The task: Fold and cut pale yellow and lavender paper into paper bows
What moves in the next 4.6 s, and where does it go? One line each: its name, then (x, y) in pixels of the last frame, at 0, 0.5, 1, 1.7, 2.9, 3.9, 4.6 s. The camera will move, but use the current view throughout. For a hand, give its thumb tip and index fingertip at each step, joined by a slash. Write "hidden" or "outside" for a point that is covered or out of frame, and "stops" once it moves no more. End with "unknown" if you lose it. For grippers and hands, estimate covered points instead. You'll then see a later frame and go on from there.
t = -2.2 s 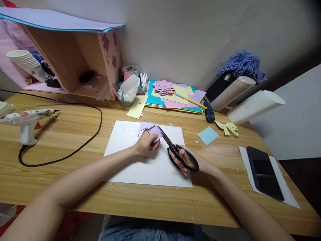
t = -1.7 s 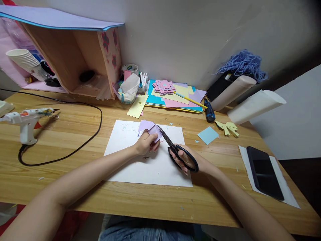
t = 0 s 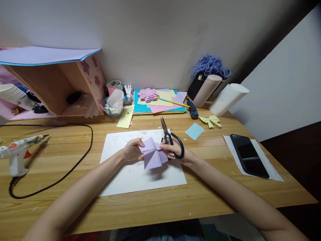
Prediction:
black-handled scissors: (170, 139) (178, 135) (176, 134) (181, 135) (163, 150) stops
folded lavender paper: (153, 153) (158, 133) (152, 142) (155, 133) (142, 124) (143, 125) (144, 127)
left hand: (144, 146)/(143, 155) (154, 142)/(158, 135) (150, 137)/(155, 137) (161, 147)/(160, 134) (145, 129)/(144, 128) (146, 130)/(146, 128) (148, 132)/(148, 130)
right hand: (160, 146)/(164, 146) (165, 137)/(171, 137) (165, 139)/(166, 138) (166, 136)/(176, 136) (172, 140)/(160, 158) (171, 142)/(161, 156) (172, 143)/(160, 157)

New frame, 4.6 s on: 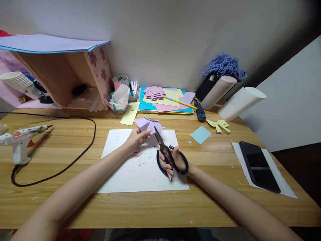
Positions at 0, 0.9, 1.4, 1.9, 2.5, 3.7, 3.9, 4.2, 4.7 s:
black-handled scissors: (167, 152) (166, 152) (166, 152) (166, 151) (166, 152) (165, 152) (166, 152) (182, 136) (180, 138)
folded lavender paper: (148, 125) (149, 126) (150, 127) (150, 128) (151, 127) (150, 127) (143, 126) (146, 142) (155, 141)
left hand: (152, 131)/(152, 129) (152, 132)/(152, 130) (153, 133)/(153, 131) (154, 134)/(154, 133) (154, 136)/(154, 135) (150, 132)/(150, 132) (143, 127)/(143, 128) (141, 138)/(147, 140) (147, 131)/(158, 138)
right hand: (178, 146)/(163, 159) (175, 147)/(162, 159) (174, 148)/(162, 159) (175, 147)/(162, 159) (173, 150)/(162, 159) (173, 151)/(162, 159) (180, 149)/(164, 161) (176, 137)/(174, 143) (167, 140)/(173, 140)

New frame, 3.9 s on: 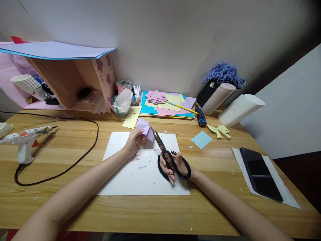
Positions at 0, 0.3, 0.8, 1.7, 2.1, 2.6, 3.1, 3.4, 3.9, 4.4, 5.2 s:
black-handled scissors: (168, 156) (183, 141) (181, 142) (182, 140) (184, 142) (189, 139) (179, 147) (174, 154) (174, 158) (172, 162) (173, 151)
folded lavender paper: (145, 130) (148, 145) (157, 145) (151, 136) (163, 144) (169, 138) (145, 130) (143, 129) (145, 133) (146, 136) (153, 133)
left hand: (145, 130)/(145, 132) (143, 141)/(148, 143) (149, 135)/(160, 142) (153, 133)/(153, 133) (162, 138)/(161, 137) (166, 143)/(167, 159) (150, 130)/(148, 145) (149, 130)/(145, 147) (152, 137)/(148, 150) (153, 138)/(150, 150) (159, 137)/(161, 150)
right hand: (181, 153)/(165, 165) (177, 141)/(176, 147) (169, 144)/(175, 144) (176, 140)/(173, 146) (172, 147)/(175, 144) (176, 141)/(179, 140) (169, 156)/(175, 150) (167, 164)/(174, 163) (175, 159)/(172, 168) (175, 159)/(169, 172) (164, 160)/(176, 154)

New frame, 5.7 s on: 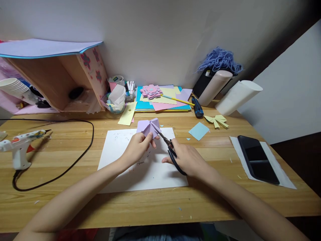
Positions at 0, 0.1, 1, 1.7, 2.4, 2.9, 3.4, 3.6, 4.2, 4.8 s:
left hand: (154, 133)/(158, 142) (154, 133)/(158, 142) (154, 133)/(159, 141) (155, 133)/(160, 142) (154, 134)/(159, 142) (153, 133)/(149, 147) stops
right hand: (160, 157)/(172, 152) (161, 156)/(172, 151) (161, 157)/(172, 150) (159, 158)/(171, 149) (160, 156)/(172, 149) (172, 156)/(170, 163) (170, 155)/(170, 163) (170, 156)/(171, 163) (168, 156)/(172, 161) (169, 157)/(169, 164)

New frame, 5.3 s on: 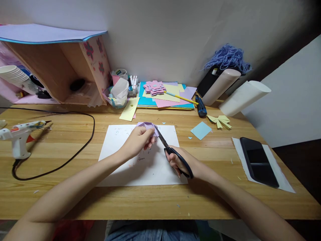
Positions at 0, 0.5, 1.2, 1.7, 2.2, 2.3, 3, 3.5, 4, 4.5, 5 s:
left hand: (156, 129)/(152, 144) (156, 130)/(153, 144) (155, 132)/(153, 146) (155, 133)/(153, 147) (156, 128)/(158, 137) (156, 128)/(157, 138) (157, 129)/(157, 140) (154, 129)/(155, 139) (155, 127)/(157, 137) (154, 127)/(155, 137) (152, 123)/(153, 133)
right hand: (169, 155)/(170, 160) (169, 155)/(171, 160) (171, 153)/(171, 160) (169, 154)/(172, 160) (169, 155)/(171, 160) (171, 157)/(170, 161) (168, 157)/(170, 162) (171, 158)/(170, 162) (171, 159)/(170, 163) (171, 159)/(170, 163) (176, 159)/(170, 164)

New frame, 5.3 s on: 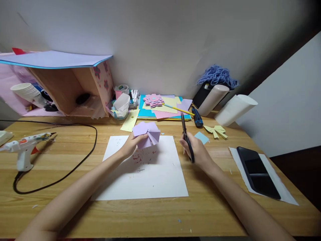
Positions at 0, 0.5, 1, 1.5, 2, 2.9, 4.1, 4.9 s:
folded lavender paper: (147, 135) (156, 152) (157, 150) (161, 149) (162, 152) stops
left hand: (147, 134)/(149, 132) (154, 152)/(160, 150) (154, 153)/(162, 146) (159, 149)/(162, 149) (159, 150)/(163, 149) (160, 150)/(159, 151) (160, 152)/(157, 152) (158, 151)/(157, 152)
right hand: (178, 140)/(181, 144) (181, 140)/(181, 130) (167, 155)/(162, 156) (164, 150)/(165, 143) (164, 150)/(166, 151) (164, 150)/(163, 147) (166, 149)/(166, 148) (164, 152)/(165, 151)

